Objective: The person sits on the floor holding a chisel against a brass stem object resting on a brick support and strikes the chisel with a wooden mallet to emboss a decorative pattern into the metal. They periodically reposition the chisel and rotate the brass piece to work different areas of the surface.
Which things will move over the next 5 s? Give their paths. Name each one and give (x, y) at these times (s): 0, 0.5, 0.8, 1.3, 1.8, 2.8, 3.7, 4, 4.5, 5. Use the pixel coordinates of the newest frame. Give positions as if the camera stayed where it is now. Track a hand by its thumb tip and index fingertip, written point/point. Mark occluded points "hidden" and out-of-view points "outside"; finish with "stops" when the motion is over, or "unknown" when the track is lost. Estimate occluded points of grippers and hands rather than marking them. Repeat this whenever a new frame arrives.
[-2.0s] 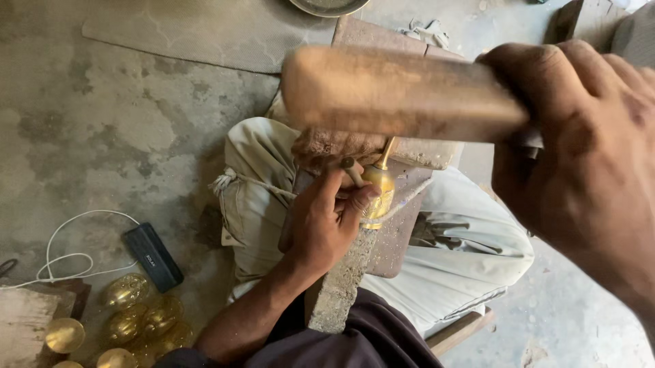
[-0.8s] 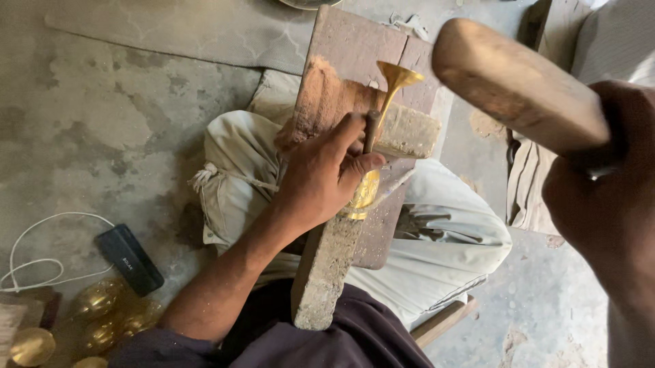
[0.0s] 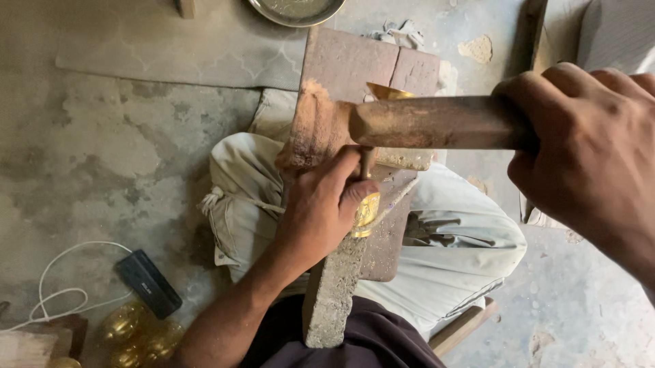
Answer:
wooden mallet stick: (461, 123) (468, 113) (476, 76) (491, 124) (501, 139) (517, 149) (535, 194) (541, 189) (562, 164) (561, 108)
small metal chisel: (366, 166) (372, 160) (376, 161) (375, 165) (382, 173) (397, 183) hidden hidden (428, 142) (432, 140)
left hand: (379, 185)/(363, 167) (392, 179)/(374, 167) (393, 180)/(377, 162) (395, 180)/(375, 178) (401, 183)/(386, 178) (418, 192)/(404, 182) (412, 204)/(408, 185) (422, 202)/(410, 192) (434, 168)/(423, 136) (434, 166)/(427, 136)
right hand: (530, 130)/(510, 93) (534, 134)/(527, 98) (528, 129)/(521, 102) (546, 135)/(530, 99) (555, 151)/(544, 113) (561, 166)/(558, 133) (582, 208)/(588, 160) (567, 203)/(583, 171) (569, 195)/(586, 170) (532, 163)/(536, 132)

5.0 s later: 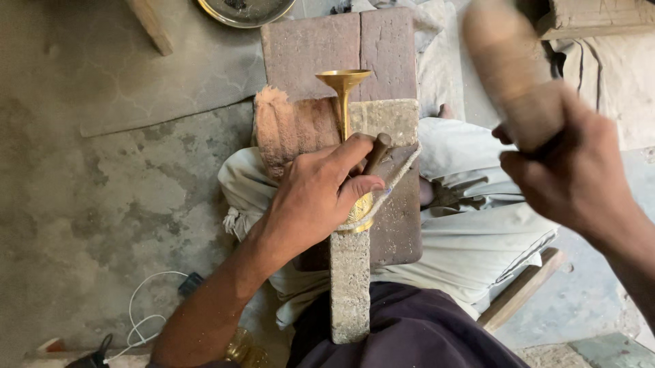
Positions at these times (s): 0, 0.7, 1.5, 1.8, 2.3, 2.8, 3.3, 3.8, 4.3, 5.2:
wooden mallet stick: (517, 82) (486, 157) (490, 176) (583, 135) (500, 192) (556, 209) (519, 243) (443, 273) stops
small metal chisel: (376, 155) (372, 170) (341, 182) (334, 183) (322, 191) (311, 193) (227, 255) (304, 351) (301, 313) (324, 237)
brass stemmed goblet: (348, 151) (348, 151) (348, 151) (348, 151) (348, 151) (348, 151) (348, 151) (348, 151) (359, 144) (354, 142)
left hand: (385, 184)/(369, 152) (370, 189)/(366, 160) (334, 196)/(346, 172) (325, 204)/(339, 172) (317, 208)/(331, 179) (308, 209)/(315, 181) (251, 269)/(244, 255) outside/(307, 347) (318, 331)/(307, 307) (337, 258)/(322, 239)
right hand: (516, 143)/(510, 106) (497, 181)/(510, 146) (477, 191)/(488, 159) (452, 194)/(472, 164) (466, 194)/(475, 172) (434, 221)/(423, 212) (456, 292)/(493, 286) (391, 355)/(393, 321) (341, 316)/(364, 255) (366, 254)/(381, 209)

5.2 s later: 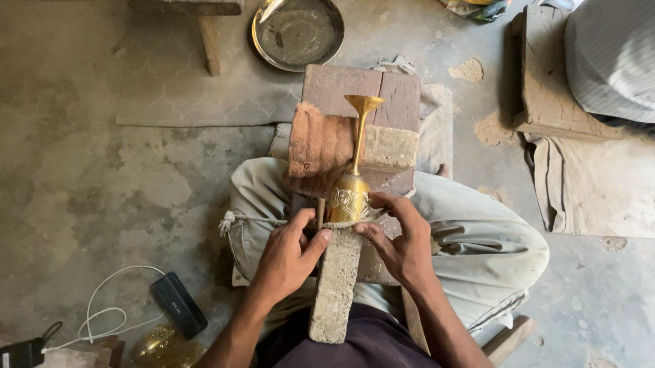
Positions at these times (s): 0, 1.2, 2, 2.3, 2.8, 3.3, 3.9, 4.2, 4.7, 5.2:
wooden mallet stick: (412, 312) (502, 182) (480, 184) (488, 184) (555, 205) (476, 227) (478, 282) (474, 283) (466, 276) (471, 273)
small metal chisel: (320, 215) (284, 148) (306, 171) (310, 178) (300, 191) (258, 183) (336, 192) (360, 203) (363, 180) (331, 179)
left hand: (329, 233)/(318, 218) (296, 162)/(290, 160) (306, 182)/(307, 164) (303, 190)/(314, 168) (295, 195)/(309, 178) (274, 194)/(268, 183) (348, 214)/(339, 201) (372, 221)/(356, 200) (376, 196)/(358, 179) (348, 197)/(337, 184)
right hand: (355, 228)/(373, 194) (421, 215)/(445, 184) (420, 161)/(409, 138) (415, 187)/(422, 149) (398, 192)/(412, 165) (446, 232)/(447, 200) (471, 281)/(488, 268) (485, 290)/(505, 274) (487, 262)/(507, 247) (468, 259)/(487, 252)

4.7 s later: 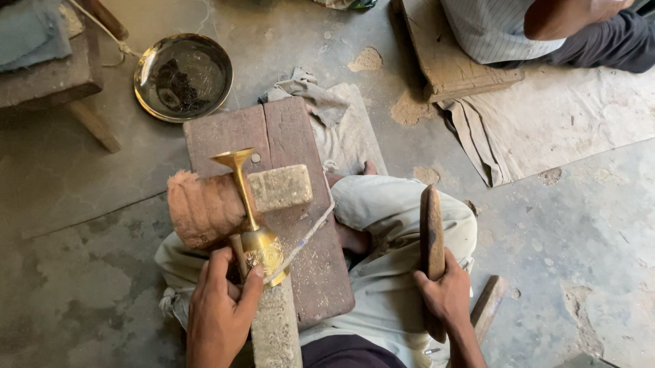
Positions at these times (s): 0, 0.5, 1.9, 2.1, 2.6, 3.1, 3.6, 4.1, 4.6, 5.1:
wooden mallet stick: (433, 261) (415, 267) (200, 221) (185, 231) (146, 220) (182, 226) (349, 179) (281, 262) (214, 291) (193, 309)
small metal chisel: (241, 256) (196, 275) (159, 279) (158, 280) (155, 277) (181, 273) (213, 251) (188, 312) (162, 301) (149, 313)
brass stemmed goblet: (253, 224) (253, 224) (253, 224) (253, 224) (253, 224) (253, 224) (253, 224) (253, 224) (237, 271) (210, 274)
knotted white rope: (274, 274) (274, 274) (274, 274) (274, 274) (274, 274) (274, 274) (274, 274) (274, 274) (217, 268) (218, 293)
left hand: (258, 269)/(237, 255) (219, 289)/(208, 276) (177, 287)/(162, 273) (170, 293)/(167, 284) (177, 281)/(170, 286) (197, 274)/(192, 272) (221, 269)/(209, 244) (192, 320)/(182, 307) (176, 319)/(166, 309) (153, 332)/(148, 321)
right hand: (417, 272)/(433, 247) (396, 277)/(415, 260) (248, 207)/(198, 185) (242, 223)/(186, 196) (222, 215)/(154, 186) (254, 204)/(192, 181) (353, 227)/(342, 200) (278, 323)/(280, 282) (200, 340)/(239, 310) (177, 361)/(218, 328)

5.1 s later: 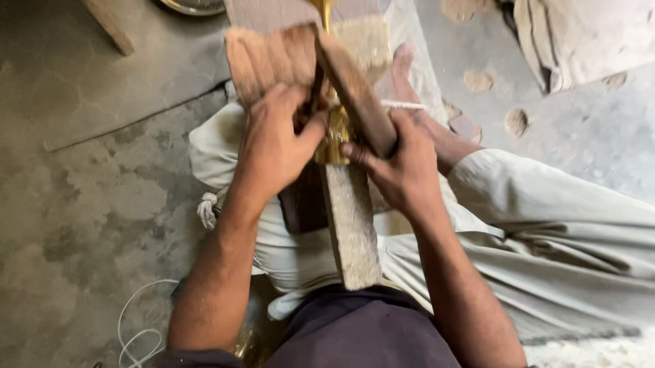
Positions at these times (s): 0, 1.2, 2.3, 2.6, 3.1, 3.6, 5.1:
wooden mallet stick: (356, 94) (364, 109) (515, 66) outside outside (492, 154) outside
small metal chisel: (316, 87) hidden (355, 78) (343, 82) (389, 73) (420, 115) (339, 52)
brass stemmed goblet: (333, 97) (347, 46) (359, 20) stops
left hand: (321, 110)/(312, 99) (334, 97)/(328, 74) (376, 93)/(353, 60) (373, 92)/(347, 74) (399, 100)/(399, 55) (389, 115)/(420, 104) (367, 78)/(347, 49)
right hand: (341, 151)/(375, 126) (358, 138)/(384, 114) (498, 112)/(523, 77) outside (529, 57)/(536, 10) (483, 164)/(504, 145) (562, 49)/(567, 30)

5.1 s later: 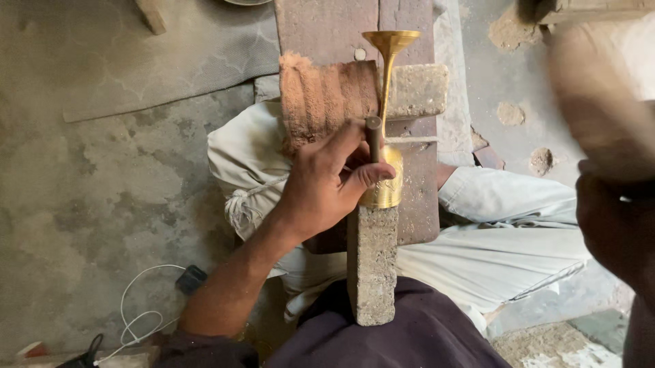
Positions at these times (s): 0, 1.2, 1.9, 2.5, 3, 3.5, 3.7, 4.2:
wooden mallet stick: (604, 102) (489, 140) (505, 144) (545, 102) (611, 71) (548, 108) (549, 119) (541, 111)
small metal chisel: (375, 143) (347, 187) (367, 178) (387, 170) (397, 170) (401, 168) (408, 165) (411, 158)
left hand: (396, 174)/(382, 140) (382, 186)/(357, 183) (384, 191)/(365, 184) (407, 184)/(397, 150) (413, 184)/(401, 164) (418, 186)/(408, 161) (424, 184)/(416, 151) (428, 179)/(418, 151)
right hand: (582, 163)/(591, 149) (578, 145)/(572, 87) (528, 126)/(543, 95) (577, 148)/(601, 92) (578, 153)/(626, 66) (591, 132)/(600, 63) (590, 122)/(589, 70) (603, 128)/(592, 59)

